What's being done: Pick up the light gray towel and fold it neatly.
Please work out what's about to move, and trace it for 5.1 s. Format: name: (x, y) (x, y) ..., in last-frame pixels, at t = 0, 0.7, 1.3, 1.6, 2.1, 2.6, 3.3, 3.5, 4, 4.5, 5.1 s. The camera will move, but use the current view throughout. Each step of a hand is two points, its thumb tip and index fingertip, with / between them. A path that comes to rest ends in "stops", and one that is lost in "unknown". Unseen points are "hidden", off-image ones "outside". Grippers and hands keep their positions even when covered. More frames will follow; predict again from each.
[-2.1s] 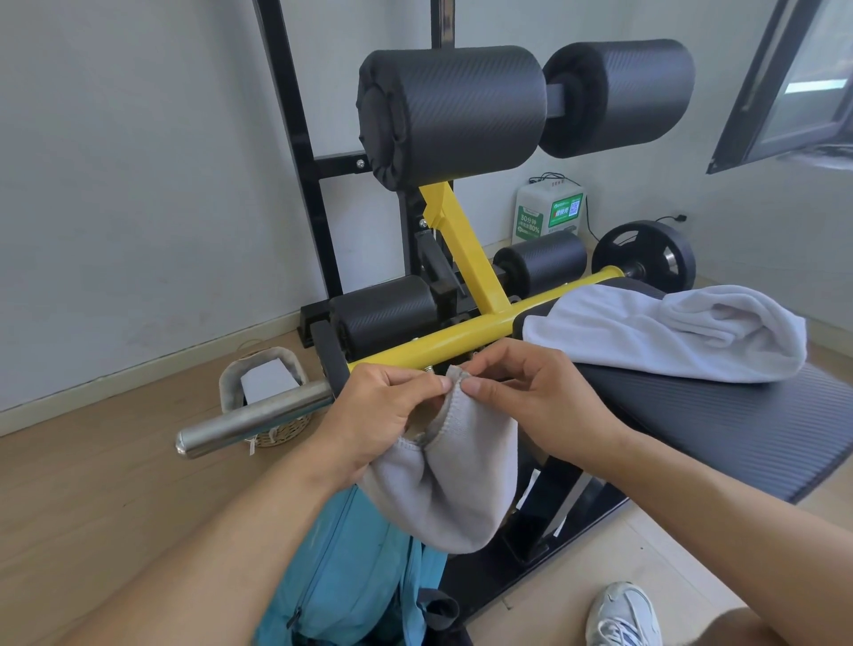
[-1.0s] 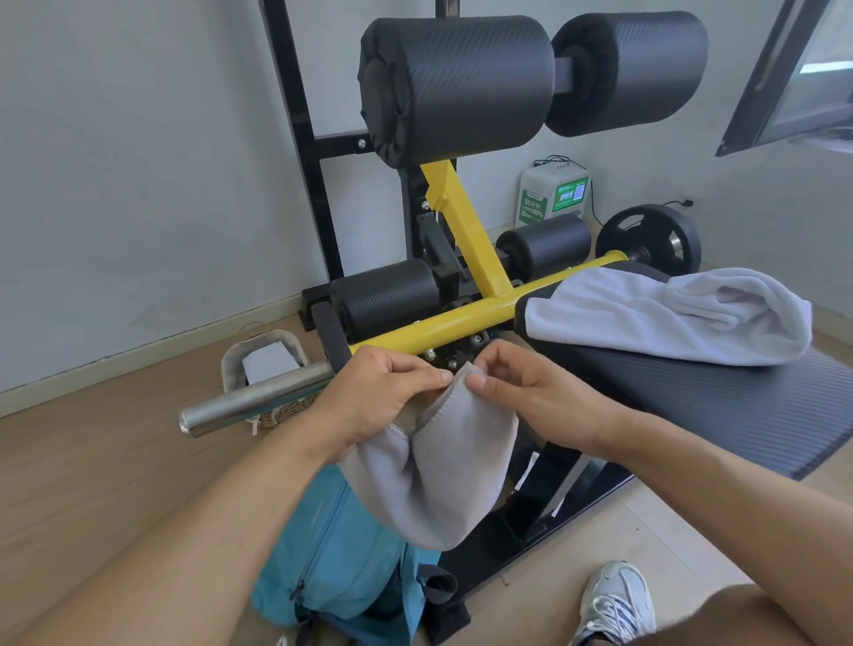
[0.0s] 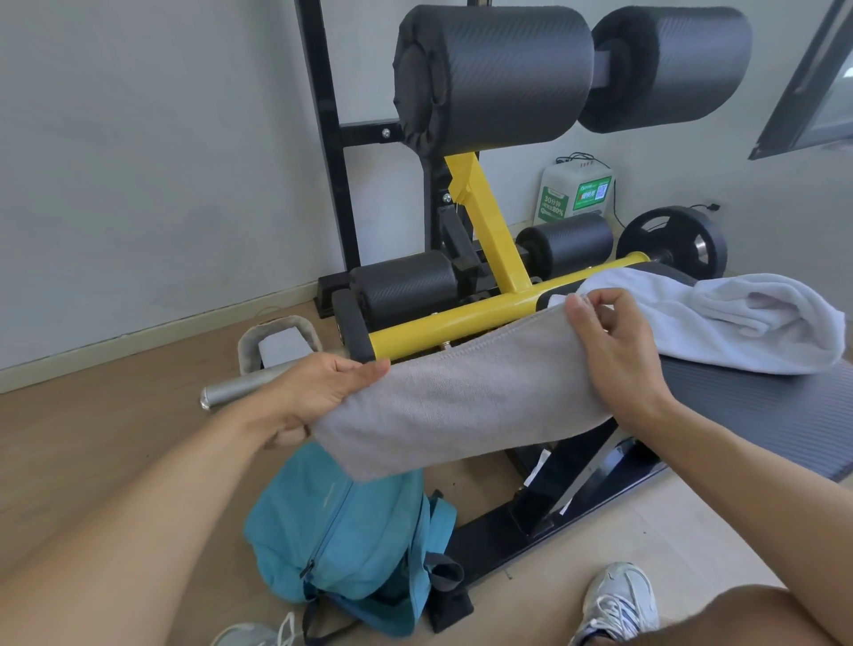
light gray towel: (460, 397) (460, 402) (470, 413) (460, 419) (441, 442) (450, 459) (445, 459) (427, 458) (439, 441) (457, 422) (454, 398)
left hand: (404, 378)/(382, 405) (395, 406)/(362, 398) (391, 381)/(381, 384) (432, 375)/(419, 380) (444, 364)/(440, 390) (445, 363)/(448, 391) (463, 443)/(434, 420) (453, 441)/(425, 410) (427, 433)/(399, 399) (435, 413)/(440, 405) (429, 394)/(442, 375)
right hand: (573, 294)/(572, 305) (574, 299)/(570, 314) (557, 313)/(564, 326) (496, 332)/(504, 343) (453, 355)/(465, 360) (412, 418)/(431, 377) (442, 432)/(434, 357) (449, 461)/(437, 405) (467, 448)/(495, 412) (492, 390)/(490, 380) (488, 380)/(476, 371)

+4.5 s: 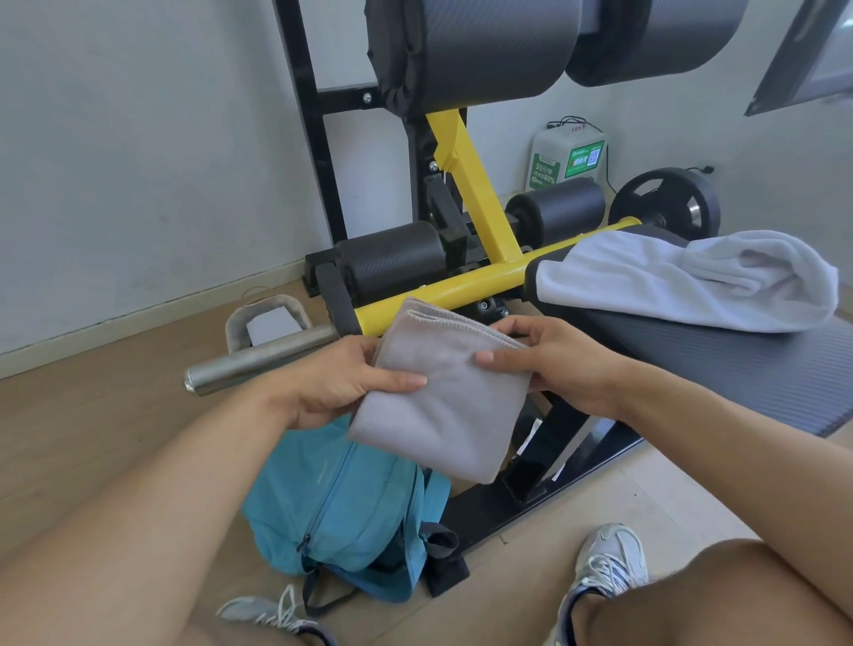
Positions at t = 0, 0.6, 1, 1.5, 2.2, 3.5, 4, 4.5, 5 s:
light gray towel: (444, 392) (441, 368) (445, 348) (455, 354) (456, 361) (447, 368) (437, 381) (440, 366) (431, 376)
left hand: (421, 383)/(427, 375) (415, 364)/(428, 345) (405, 356)/(425, 336) (394, 337)/(428, 341) (431, 337)/(450, 357) (445, 338)/(462, 336) (446, 331)/(464, 349) (444, 318)/(438, 344) (431, 302)/(398, 350)
right hand: (479, 358)/(478, 349) (475, 348)/(463, 341) (482, 360)/(464, 331) (495, 333)/(473, 334) (518, 364)/(513, 362) (440, 373)/(455, 295) (433, 394)/(438, 321) (443, 384)/(421, 344) (418, 369)/(424, 341)

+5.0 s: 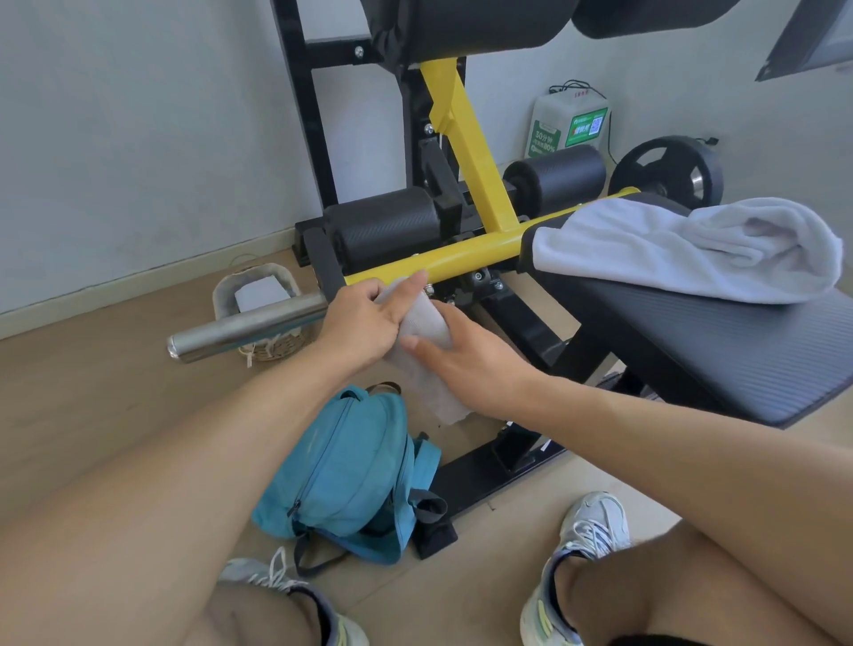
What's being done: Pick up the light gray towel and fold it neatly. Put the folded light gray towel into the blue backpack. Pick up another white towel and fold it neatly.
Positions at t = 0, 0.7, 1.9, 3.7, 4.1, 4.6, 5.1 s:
light gray towel: (421, 344) (438, 442) (349, 462) hidden hidden hidden hidden
white towel: (693, 248) (693, 248) (693, 248) (693, 248) (693, 248) (671, 258) (460, 357)
blue backpack: (346, 470) (323, 453) (291, 445) (377, 466) stops
left hand: (423, 266)/(388, 317) (395, 498)/(390, 484) (302, 404)/(314, 402) (403, 406)/(411, 353) (452, 317)/(461, 276) (494, 293)/(477, 278) (438, 293)/(453, 289)
right hand: (408, 335)/(415, 308) (453, 436)/(452, 431) (366, 455)/(382, 437) (466, 402)/(470, 402) (509, 246)/(496, 213) (548, 265)/(548, 271) (488, 273)/(476, 273)

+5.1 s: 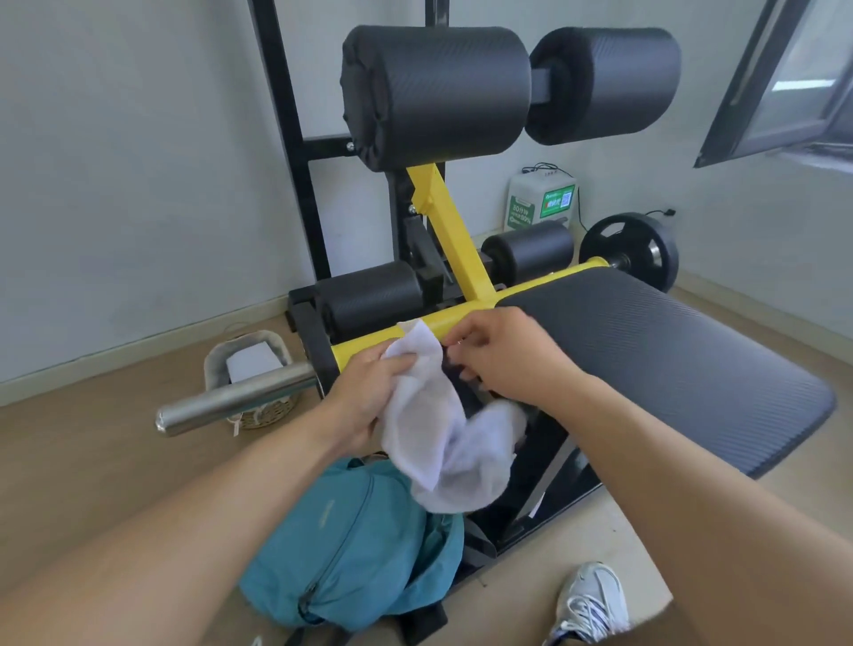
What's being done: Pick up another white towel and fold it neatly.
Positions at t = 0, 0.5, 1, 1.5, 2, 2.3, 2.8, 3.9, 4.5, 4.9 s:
white towel: (437, 426) (427, 484) (434, 494) (409, 447) (424, 421) (407, 425) (388, 410) (405, 428) (430, 441) (429, 440)
left hand: (414, 366)/(428, 362) (399, 377)/(406, 384) (436, 351)/(420, 383) (279, 300)/(267, 337) (418, 337)/(408, 365) (373, 327)/(377, 346) (321, 332)/(314, 372) (383, 343)/(398, 357) (389, 349)/(415, 357) (389, 344)/(418, 362)
right hand: (458, 347)/(447, 348) (427, 369)/(453, 374) (413, 335)/(407, 365) (438, 419)/(441, 428) (414, 345)/(401, 353) (397, 395)/(396, 390) (425, 398)/(419, 415) (402, 331)/(408, 340) (407, 337)/(404, 351) (413, 333)/(414, 344)

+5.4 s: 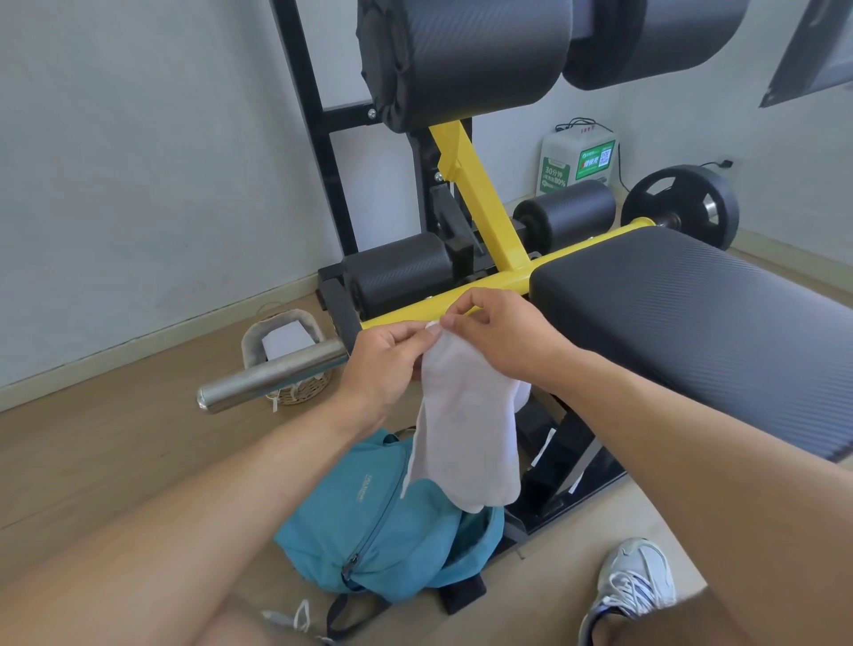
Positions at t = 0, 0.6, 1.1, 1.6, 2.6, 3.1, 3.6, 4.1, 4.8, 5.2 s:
white towel: (467, 421) (401, 384) (405, 381) (462, 376) (435, 385) (444, 417) (465, 413) (455, 415) (443, 416) (449, 419)
left hand: (436, 325)/(451, 332) (309, 293)/(323, 293) (314, 287)/(327, 291) (325, 312)/(340, 317) (406, 291)/(407, 313) (418, 289)/(423, 327) (422, 314)/(438, 327) (420, 321)/(442, 326) (421, 317)/(436, 325) (431, 307)/(439, 328)
right hand: (443, 312)/(446, 322) (458, 379)/(471, 367) (508, 365)/(515, 344) (513, 284)/(536, 306) (431, 324)/(456, 324) (425, 337)/(424, 305) (432, 330)/(440, 302) (436, 330)/(431, 316) (439, 332)/(449, 327) (440, 327)/(451, 321)

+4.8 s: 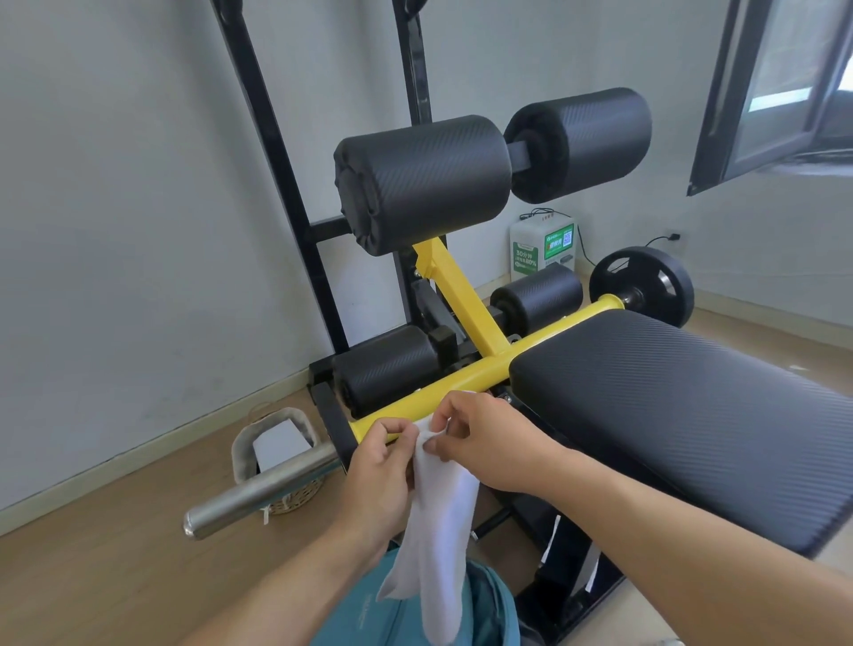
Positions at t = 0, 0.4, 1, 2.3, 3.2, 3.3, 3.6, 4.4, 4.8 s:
white towel: (437, 526) (443, 530) (447, 512) (451, 515) (432, 457) (434, 463) (445, 488) stops
left hand: (407, 423)/(423, 430) (416, 414)/(425, 434) (410, 425)/(400, 435) (440, 439)/(436, 463) (336, 421)/(341, 431) (352, 417)/(351, 422) (401, 429)/(397, 442) (410, 427)/(419, 461) (444, 427)/(435, 435)
right hand: (426, 438)/(435, 430) (426, 432)/(436, 425) (470, 452)/(506, 436) (486, 544)/(473, 519) (515, 381)/(517, 404) (506, 383)/(509, 401) (476, 405)/(475, 402) (443, 410)/(424, 409) (447, 436)/(417, 411)

